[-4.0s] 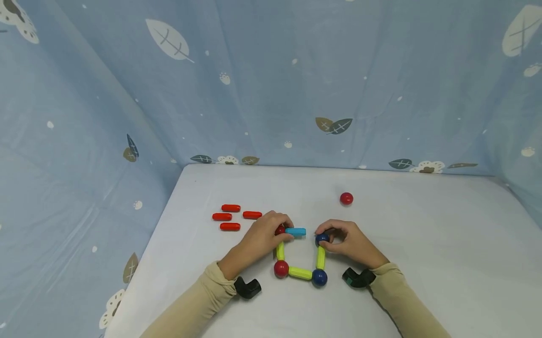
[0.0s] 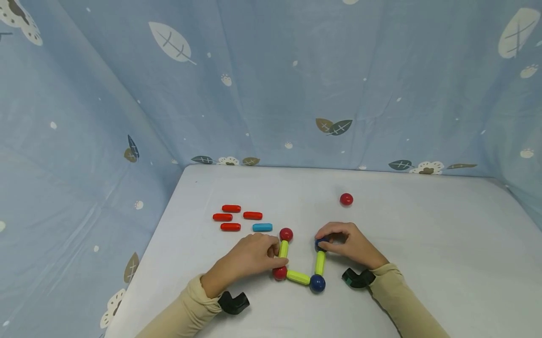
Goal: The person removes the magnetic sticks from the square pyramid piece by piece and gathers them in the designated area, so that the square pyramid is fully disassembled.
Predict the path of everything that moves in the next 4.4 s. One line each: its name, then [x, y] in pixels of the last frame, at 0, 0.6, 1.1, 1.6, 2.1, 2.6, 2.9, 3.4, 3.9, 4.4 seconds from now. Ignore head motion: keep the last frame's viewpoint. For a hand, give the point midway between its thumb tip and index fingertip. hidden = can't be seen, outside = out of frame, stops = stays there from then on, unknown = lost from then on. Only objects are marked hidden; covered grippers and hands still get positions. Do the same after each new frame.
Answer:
red magnetic ball: [286, 235] [294, 230] [312, 240] [317, 242] [318, 246] [319, 246] [321, 243] [323, 234] [364, 207] [364, 209]
red magnetic ball: [279, 272] [274, 253] [279, 245] [284, 246] [284, 247] [285, 248] [283, 247] [283, 246] [280, 246] [276, 245]
dark blue magnetic ball: [317, 283] [301, 286] [287, 286] [285, 287] [284, 288] [285, 288] [283, 287] [280, 284] [281, 287] [281, 289]
dark blue magnetic ball: [321, 244] [324, 256] [324, 276] [323, 286] [324, 287] [324, 286] [321, 285] [319, 280] stops
lime green magnetic stick: [284, 252] [284, 243] [296, 244] [301, 245] [301, 247] [302, 248] [299, 249] [299, 247] [297, 245] [293, 243]
lime green magnetic stick: [298, 277] [287, 272] [283, 267] [285, 268] [284, 269] [284, 269] [282, 268] [279, 267] stops
lime green magnetic stick: [320, 263] [313, 271] [306, 281] [304, 286] [305, 288] [304, 287] [303, 286] stops
left hand: [280, 265] [282, 255] [289, 249] [292, 250] [293, 252] [294, 252] [292, 251] [292, 251] [290, 250] [284, 250]
right hand: [317, 244] [318, 246] [316, 243] [315, 246] [314, 249] [315, 249] [317, 247] [322, 237] [362, 207] [363, 207]

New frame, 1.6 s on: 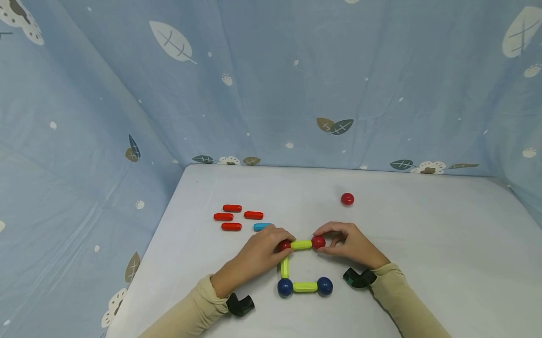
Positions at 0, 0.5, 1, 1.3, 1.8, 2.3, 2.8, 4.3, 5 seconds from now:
red magnetic ball: [318, 242] [319, 246] [320, 246] [321, 243] [324, 234] [365, 207] stops
right hand: [316, 246] [315, 249] [316, 249] [318, 247] [323, 237] [364, 207] [365, 207] [364, 207] [341, 223]

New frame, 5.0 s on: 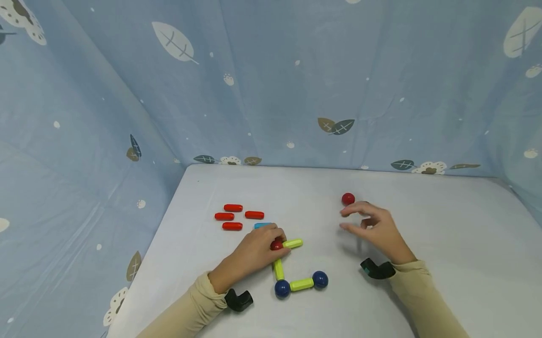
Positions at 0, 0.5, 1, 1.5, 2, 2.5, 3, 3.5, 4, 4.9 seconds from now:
red magnetic ball: [277, 246] [277, 245] [278, 245] [299, 250] [306, 250] [309, 251] stops
dark blue magnetic ball: [282, 289] [282, 288] [283, 288] [288, 289] [297, 291] [301, 292] stops
dark blue magnetic ball: [320, 280] [317, 279] [318, 276] [329, 301] [338, 305] [342, 304] stops
lime green magnetic stick: [293, 244] [293, 243] [294, 241] [290, 239] [292, 244] [293, 246] [281, 241] [233, 231] [219, 237] [220, 238]
lime green magnetic stick: [279, 269] [280, 269] [280, 268] [293, 268] [301, 270] [305, 270] stops
lime green magnetic stick: [302, 284] [301, 285] [302, 284] [308, 295] [317, 298] [321, 298] stops
left hand: [286, 251] [286, 250] [288, 248] [293, 246] [295, 250] [295, 251] [281, 246] [231, 236] [217, 242] [218, 240]
right hand: [342, 222] [300, 293] [300, 292] [314, 250] [305, 253] stops

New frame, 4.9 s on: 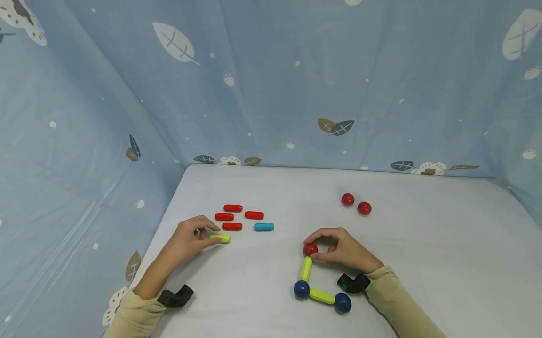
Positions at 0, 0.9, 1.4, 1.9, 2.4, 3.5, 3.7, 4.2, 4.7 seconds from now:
red magnetic ball: [311, 250] [311, 249] [311, 249] [311, 249] [315, 243] [381, 212] stops
left hand: [218, 240] [305, 271] stops
right hand: [308, 253] [307, 252] [308, 251] [308, 252] [314, 243] [385, 211] stops

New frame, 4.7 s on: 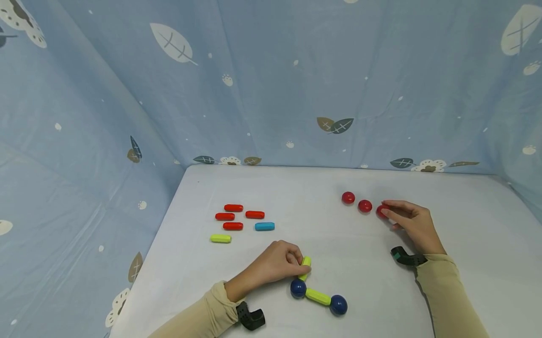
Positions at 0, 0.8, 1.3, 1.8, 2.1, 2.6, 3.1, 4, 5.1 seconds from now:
dark blue magnetic ball: [298, 288] [297, 280] [299, 259] [314, 252] [313, 252] [312, 250] stops
dark blue magnetic ball: [338, 304] [335, 299] [326, 297] [312, 293] [311, 293] [313, 292] [313, 291] [316, 288] [304, 286]
lime green magnetic stick: [305, 268] [306, 260] [306, 253] [296, 250] [295, 251] [295, 250] [296, 250] [279, 236] [279, 236]
lime green magnetic stick: [318, 297] [316, 290] [314, 279] [314, 272] [313, 271] [313, 269] [313, 270] [317, 267] [311, 265]
left hand: [305, 273] [307, 266] [307, 259] [300, 254] [299, 255] [300, 255] [300, 255] [282, 241] [307, 274]
right hand: [385, 208] [386, 208] [387, 206] [391, 198] [350, 214] [311, 250] stops

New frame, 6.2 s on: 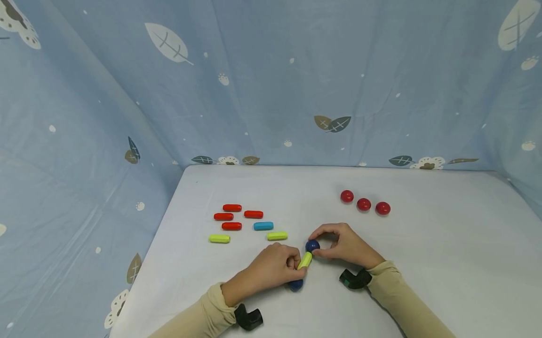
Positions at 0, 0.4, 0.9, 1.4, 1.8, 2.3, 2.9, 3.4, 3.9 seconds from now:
red magnetic ball: [383, 208] [383, 208] [383, 208] [383, 208] [388, 200] [390, 193] stops
dark blue magnetic ball: [313, 247] [311, 245] [329, 228] [388, 206] [405, 204] [400, 208] stops
right hand: [310, 249] [309, 248] [329, 229] [389, 206] [409, 203] [405, 206] [404, 206] [406, 205] [410, 201]

